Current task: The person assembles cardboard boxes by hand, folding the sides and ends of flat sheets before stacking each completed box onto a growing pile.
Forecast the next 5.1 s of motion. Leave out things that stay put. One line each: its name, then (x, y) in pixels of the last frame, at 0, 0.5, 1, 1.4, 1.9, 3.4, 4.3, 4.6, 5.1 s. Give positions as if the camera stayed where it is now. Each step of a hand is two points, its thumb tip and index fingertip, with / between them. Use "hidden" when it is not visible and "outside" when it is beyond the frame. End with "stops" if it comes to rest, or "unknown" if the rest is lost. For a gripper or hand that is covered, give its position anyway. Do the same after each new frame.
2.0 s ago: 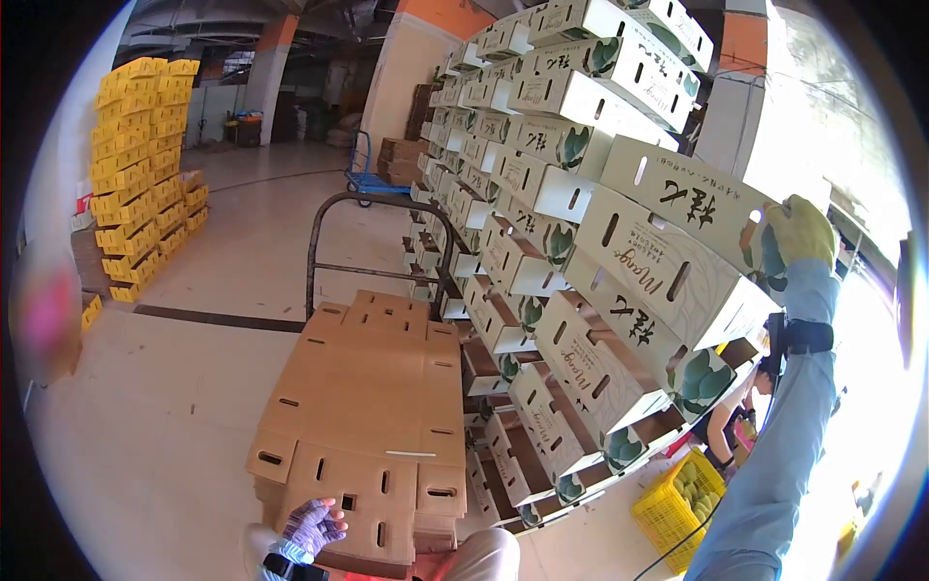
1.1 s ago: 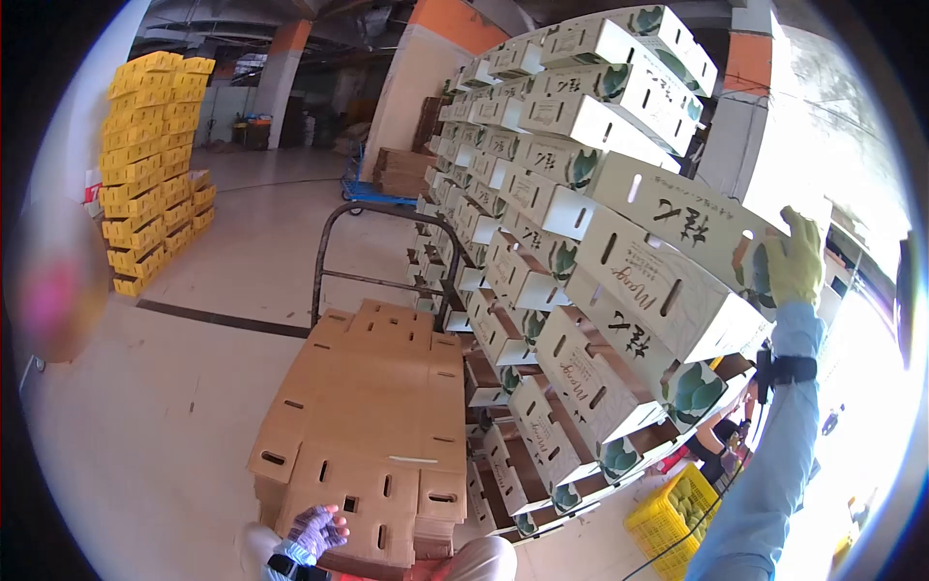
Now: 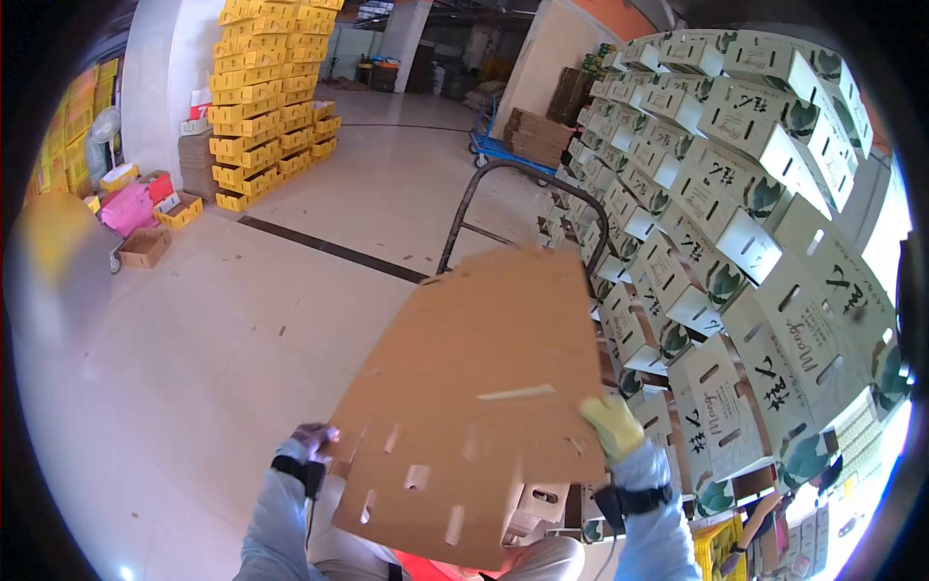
brown and white foldable cardboard mango box: (472, 385) (434, 393) (500, 435) (506, 444) (510, 437) (513, 424) (500, 423) (516, 404) (503, 398)
left hand: (336, 434)/(336, 439) (306, 452)/(306, 453) (428, 481)/(425, 446) (391, 493)/(398, 487) (460, 503)/(462, 464) (509, 493)/(510, 484) (372, 490)/(381, 476) (425, 455)/(408, 447) (454, 495)/(470, 461)
right hand: (575, 417)/(567, 410) (573, 452)/(567, 446) (551, 501)/(565, 482) (572, 510)/(567, 501) (565, 522)/(565, 513) (552, 571)/(561, 543) (543, 501)/(566, 483) (545, 496)/(573, 475) (509, 503)/(509, 461)

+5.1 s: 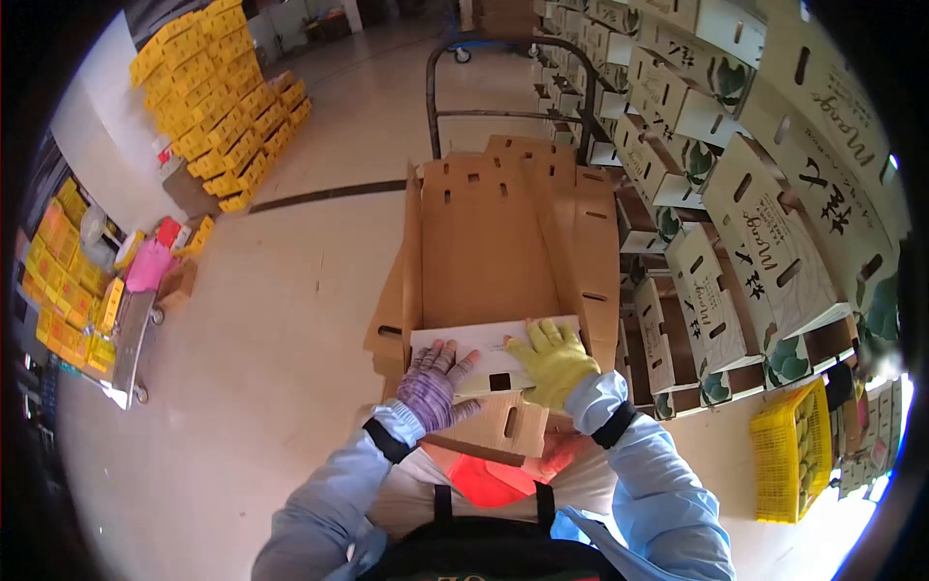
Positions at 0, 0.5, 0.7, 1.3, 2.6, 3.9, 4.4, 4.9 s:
brown and white foldable cardboard mango box: (486, 269) (490, 254) (493, 281) (456, 277) (500, 272) (506, 285) (480, 301) (471, 282)
left hand: (463, 393)/(468, 350) (454, 440)/(467, 396) (483, 403)/(472, 360) (522, 401)/(519, 385) (530, 357)/(528, 341) (529, 377)/(535, 365) (383, 330)/(377, 318) (385, 383)/(381, 361)
right hand: (525, 393)/(511, 342) (533, 433)/(518, 411) (536, 418)/(537, 386) (608, 444)/(610, 424) (572, 366)/(585, 342) (583, 455)/(573, 440) (574, 401)/(573, 374) (553, 371)/(585, 335)

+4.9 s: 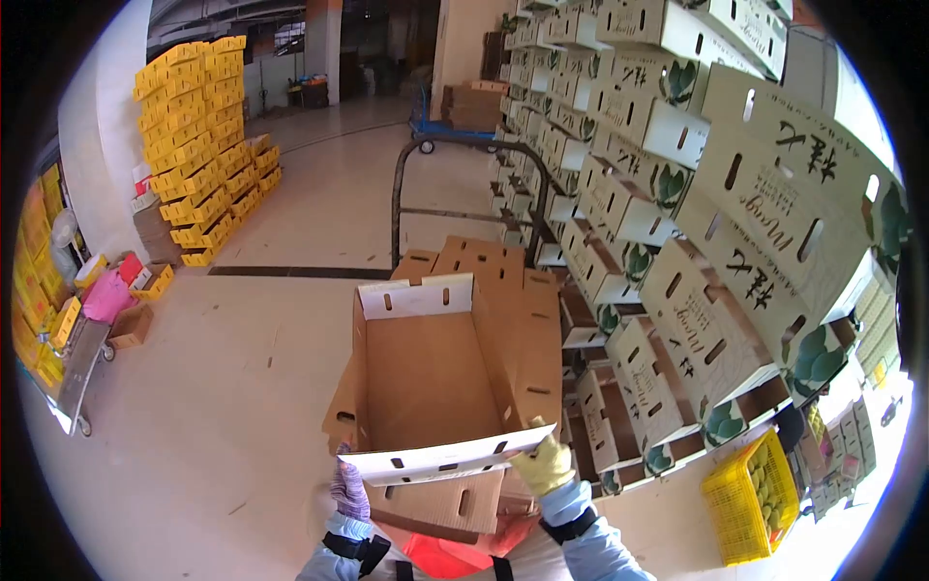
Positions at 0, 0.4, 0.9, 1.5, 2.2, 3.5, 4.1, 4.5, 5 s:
brown and white foldable cardboard mango box: (431, 378) (447, 354) (436, 357) (446, 369) (515, 116) (817, 80) (818, 79) (818, 79) hidden
brown and white foldable cardboard mango box: (515, 327) (515, 327) (515, 327) (515, 327) (515, 327) (515, 327) (458, 357) (465, 369) (471, 386)
left hand: (350, 463)/(344, 444) (373, 416)/(357, 420) (416, 460)/(407, 420) (395, 487)/(391, 472) (381, 315)/(366, 265) (373, 434)/(371, 425) (354, 415)/(327, 394) (387, 438)/(380, 395) (406, 448)/(397, 433)
right hand: (505, 455)/(532, 423) (497, 441)/(518, 416) (460, 449)/(467, 416) (479, 497)/(475, 478) (695, 351)/(710, 334) unknown

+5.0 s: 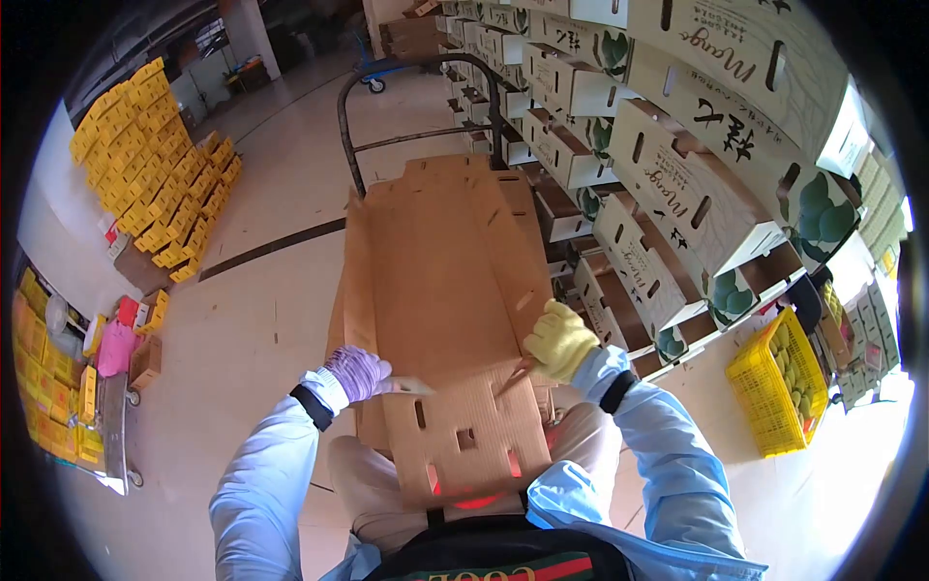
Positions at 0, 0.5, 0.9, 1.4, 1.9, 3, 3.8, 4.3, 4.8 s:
brown and white foldable cardboard mango box: (440, 298) (431, 297) (440, 297) (445, 295) (449, 295) (414, 318) (395, 296) (398, 275) (354, 313)
left hand: (391, 379)/(381, 366) (468, 372)/(459, 359) (468, 369)/(459, 360) (468, 370)/(459, 357) (469, 368)/(460, 358) (319, 440)/(345, 417) (401, 404)/(395, 366) (405, 456)/(419, 416) (450, 311)/(433, 290)
right hand: (532, 354)/(536, 347) (498, 379)/(500, 347) (535, 436)/(548, 409) (531, 463)/(544, 428) (542, 437)/(553, 409) (487, 392)/(502, 357) (466, 398)/(437, 361) (480, 428)/(461, 413) (433, 499)/(411, 482)

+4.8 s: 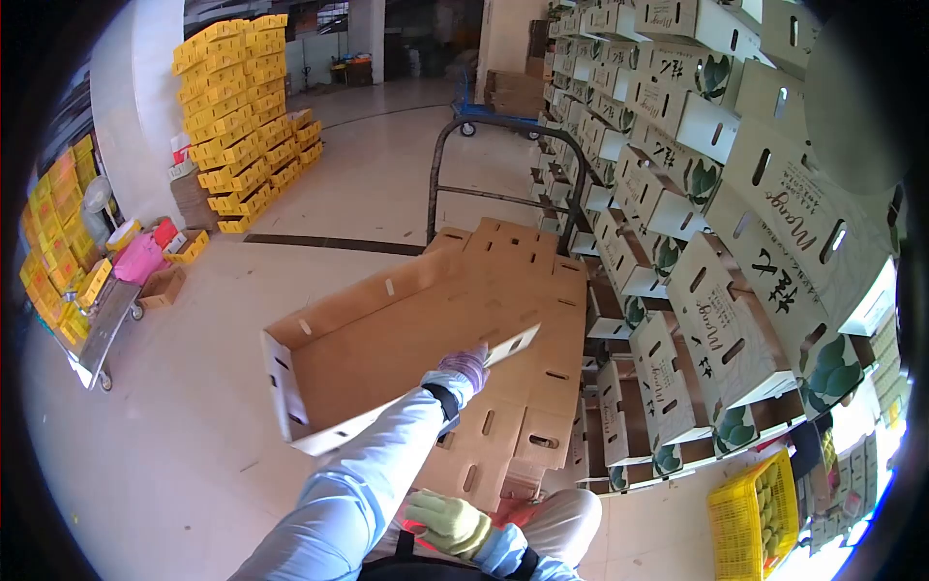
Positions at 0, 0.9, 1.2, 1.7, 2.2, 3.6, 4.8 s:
brown and white foldable cardboard mango box: (399, 341) (457, 349) (457, 349) (460, 346) (469, 357) (453, 325) (734, 77)
left hand: (487, 373)/(478, 348) (426, 420)/(413, 411) (445, 429)/(434, 392) (480, 414)/(477, 405) (474, 428)/(480, 420) (413, 464)/(425, 437) (291, 105)/(262, 30)
right hand: (420, 532)/(407, 511) (547, 433)/(551, 405) (548, 442)/(542, 421) (523, 473)/(541, 444) (539, 432)/(555, 390) (482, 456)/(480, 441) unknown

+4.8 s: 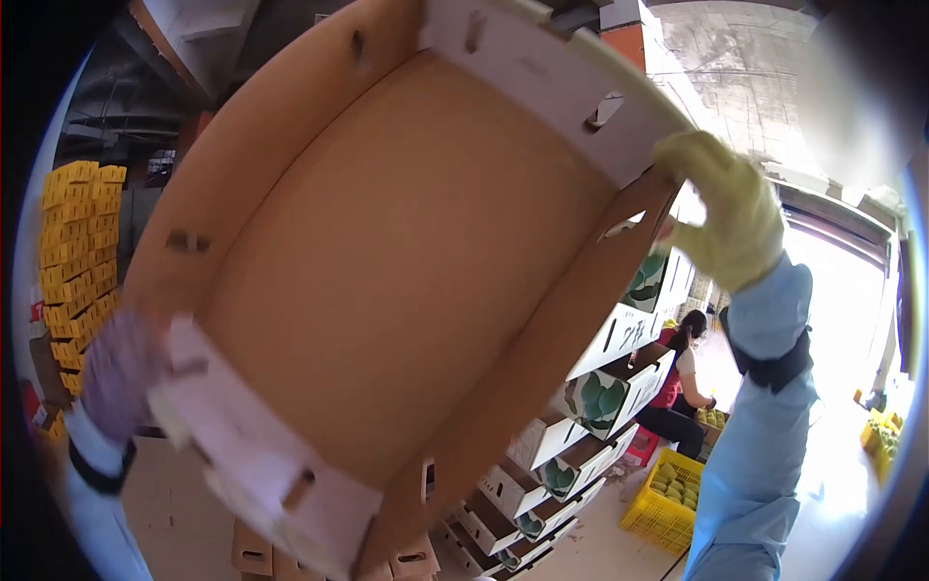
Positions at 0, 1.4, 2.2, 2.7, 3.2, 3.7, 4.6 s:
brown and white foldable cardboard mango box: (406, 269) (572, 117) (579, 123) (580, 119) hidden hidden hidden
brown and white foldable cardboard mango box: (269, 559) (269, 559) (269, 559) (269, 559) (313, 459) (305, 463) (308, 497)
left hand: (164, 361)/(147, 320) (226, 469)/(218, 453) (254, 544)/(246, 533) (247, 576)/(239, 570) (244, 561)/(228, 550) (243, 545)/(235, 548) (283, 579)/(286, 560)
right hand: (645, 233)/(663, 154) (677, 114)/(696, 91) (681, 323)/(689, 300) (675, 130)/(677, 117) (589, 399)/(591, 366) (417, 534)/(434, 521) (377, 551)/(367, 534)

